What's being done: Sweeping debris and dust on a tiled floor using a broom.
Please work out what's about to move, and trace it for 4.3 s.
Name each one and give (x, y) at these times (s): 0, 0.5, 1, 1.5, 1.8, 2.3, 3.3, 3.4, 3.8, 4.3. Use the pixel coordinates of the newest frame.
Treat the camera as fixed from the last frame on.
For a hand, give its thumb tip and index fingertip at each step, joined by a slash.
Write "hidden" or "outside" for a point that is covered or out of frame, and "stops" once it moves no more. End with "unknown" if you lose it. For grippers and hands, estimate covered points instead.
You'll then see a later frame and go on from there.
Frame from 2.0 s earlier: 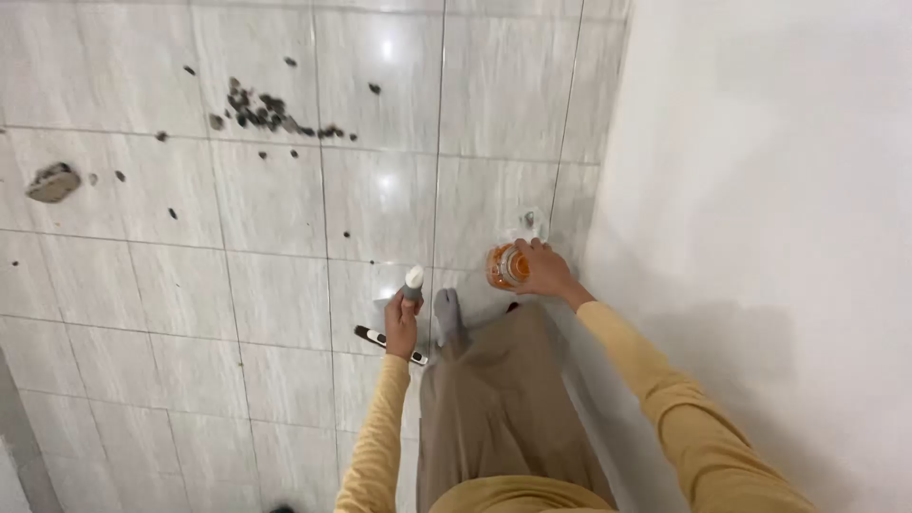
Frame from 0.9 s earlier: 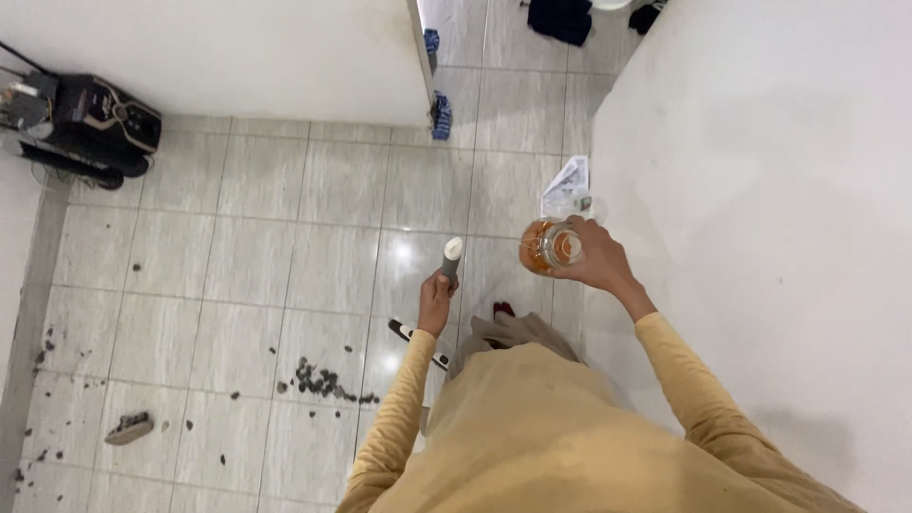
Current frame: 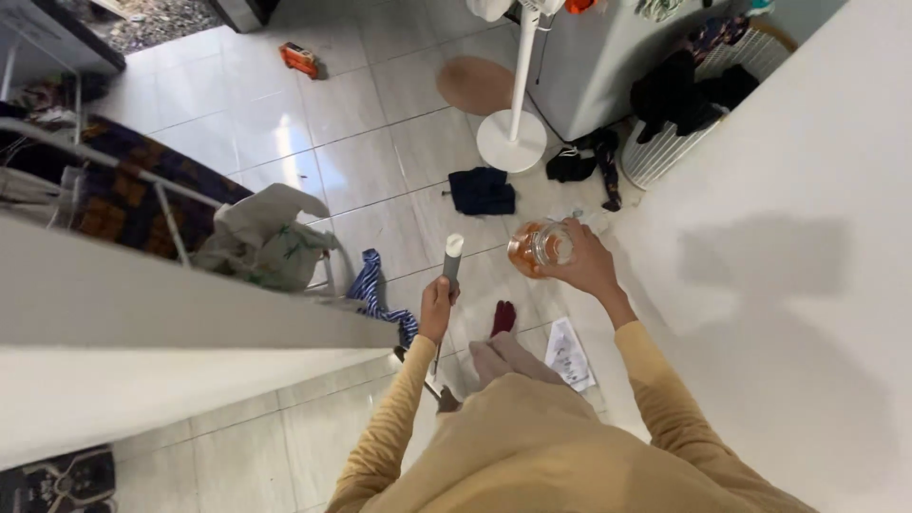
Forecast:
broom with gray and white handle: (443, 306) (471, 121) (542, 12) outside outside outside outside outside (522, 14) (465, 150)
clear jar with orange contents: (540, 248) (587, 73) (679, 6) outside outside outside outside outside outside hidden
crumpled white wrapper: (587, 222) (626, 20) outside outside outside outside outside outside hidden hidden
left hand: (443, 280)/(453, 299) (483, 93)/(486, 115) outside/(553, 24) outside outside outside outside outside outside/(514, 11) (438, 150)/(436, 151)
right hand: (540, 278)/(564, 228) (581, 60)/(620, 21) outside outside outside outside outside outside outside (471, 141)/(460, 161)

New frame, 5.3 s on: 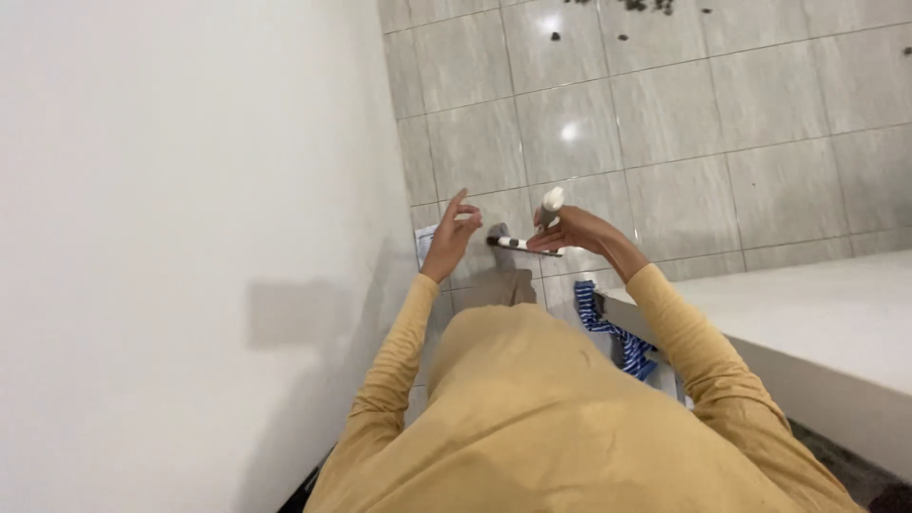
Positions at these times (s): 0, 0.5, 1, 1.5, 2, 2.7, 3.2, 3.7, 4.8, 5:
broom with gray and white handle: (542, 228) outside outside outside outside outside outside outside outside outside
left hand: (481, 227)/(471, 199) (407, 27)/(393, 16) outside outside outside outside outside outside outside outside
right hand: (542, 213)/(534, 232) (557, 20)/(556, 18) outside outside outside outside outside outside outside outside

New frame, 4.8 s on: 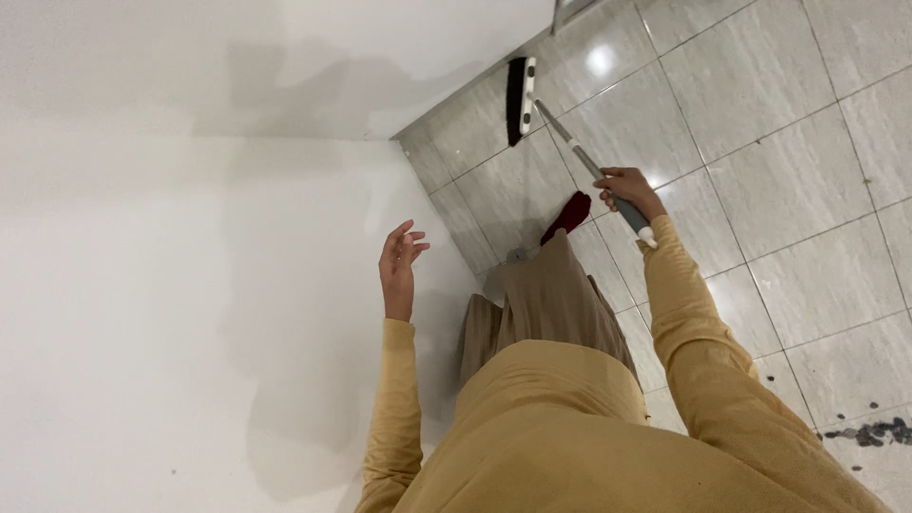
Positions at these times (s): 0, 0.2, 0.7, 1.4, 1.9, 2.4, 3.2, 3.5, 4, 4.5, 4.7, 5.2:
broom with gray and white handle: (576, 145) (658, 115) (838, 176) (824, 150) (849, 12) outside (732, 209) (806, 283) (577, 180) (686, 299) (685, 326) (460, 221)
left hand: (407, 237)/(412, 223) (463, 189)/(470, 176) (573, 115)/(577, 106) outside outside outside outside outside outside (903, 164)/(878, 174) (883, 207)/(856, 213) (719, 326)/(692, 319)
right hand: (595, 186)/(596, 173) (674, 160)/(671, 152) (795, 223)/(810, 211) (801, 185)/(791, 187) (813, 71)/(807, 71) (892, 211)/(876, 221) (691, 217)/(691, 226) (763, 265)/(763, 280) (527, 186)/(541, 193) (646, 284)/(649, 291) (635, 308)/(621, 312) (413, 203)/(402, 199)

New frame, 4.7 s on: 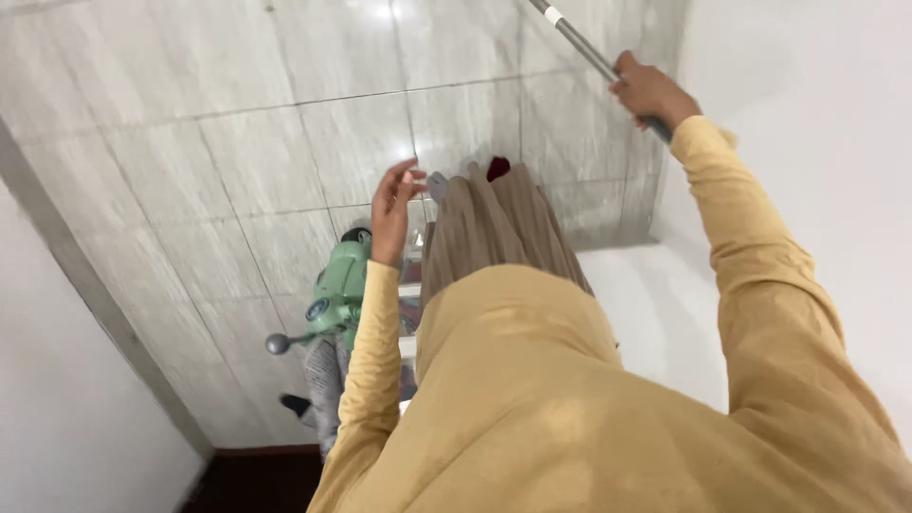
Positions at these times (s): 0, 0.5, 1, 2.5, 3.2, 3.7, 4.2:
broom with gray and white handle: (556, 20) (700, 236) (599, 118) outside (769, 58) outside outside
left hand: (409, 176)/(416, 161) (586, 117)/(597, 116) (494, 31)/(505, 45) outside outside outside outside
right hand: (605, 84)/(615, 73) (737, 286)/(743, 293) (610, 167)/(613, 169) outside (809, 118)/(803, 111) outside outside

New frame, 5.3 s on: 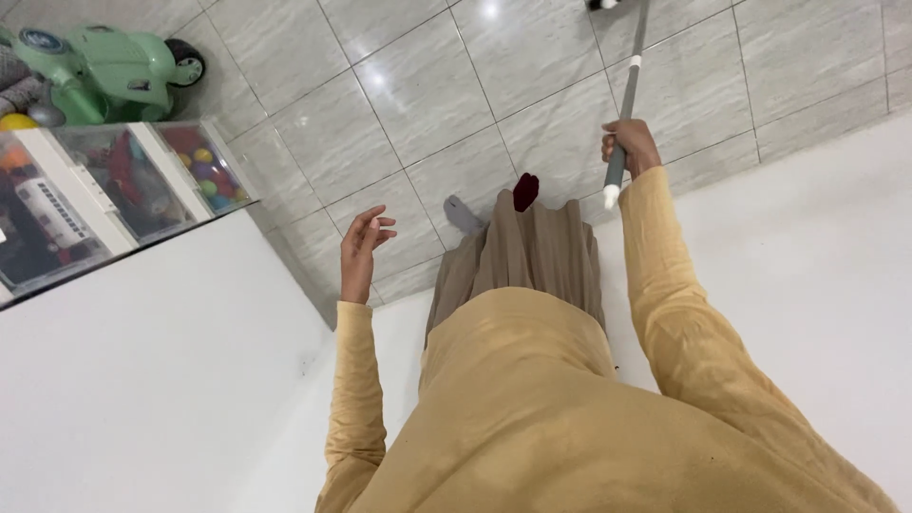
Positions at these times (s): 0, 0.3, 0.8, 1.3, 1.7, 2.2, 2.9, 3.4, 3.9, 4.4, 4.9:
broom with gray and white handle: (636, 64) (529, 130) (477, 186) (521, 72) (308, 181) (416, 21) (218, 96) outside outside outside outside
left hand: (373, 218)/(383, 206) (366, 219)/(374, 206) (335, 240)/(343, 225) (274, 196)/(289, 183) (177, 182)/(193, 168) (141, 215)/(156, 202) (20, 119)/(44, 110) outside outside outside outside
right hand: (605, 123)/(608, 129) (548, 191)/(564, 200) (509, 209)/(505, 195) (529, 133)/(543, 96) (351, 201)/(340, 185) (436, 63)/(444, 45) (257, 100)/(256, 90) outside outside outside outside

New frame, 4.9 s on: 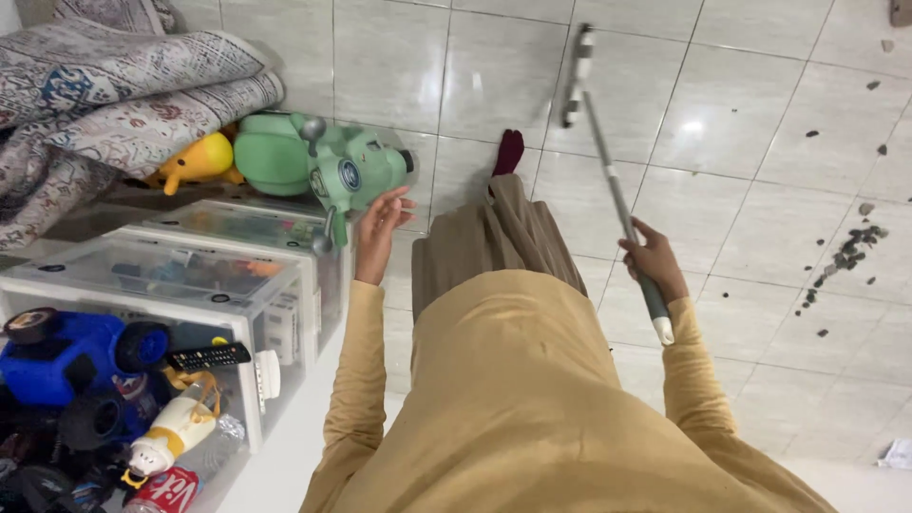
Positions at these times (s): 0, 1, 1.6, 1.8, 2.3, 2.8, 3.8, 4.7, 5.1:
broom with gray and white handle: (611, 172) (710, 88) (366, 25) outside outside outside outside outside outside
left hand: (394, 200)/(403, 187) (377, 45)/(391, 39) outside outside outside outside outside outside outside
right hand: (620, 245)/(628, 219) (689, 141)/(709, 129) (384, 47)/(386, 38) (505, 6)/(503, 5) outside outside outside outside outside

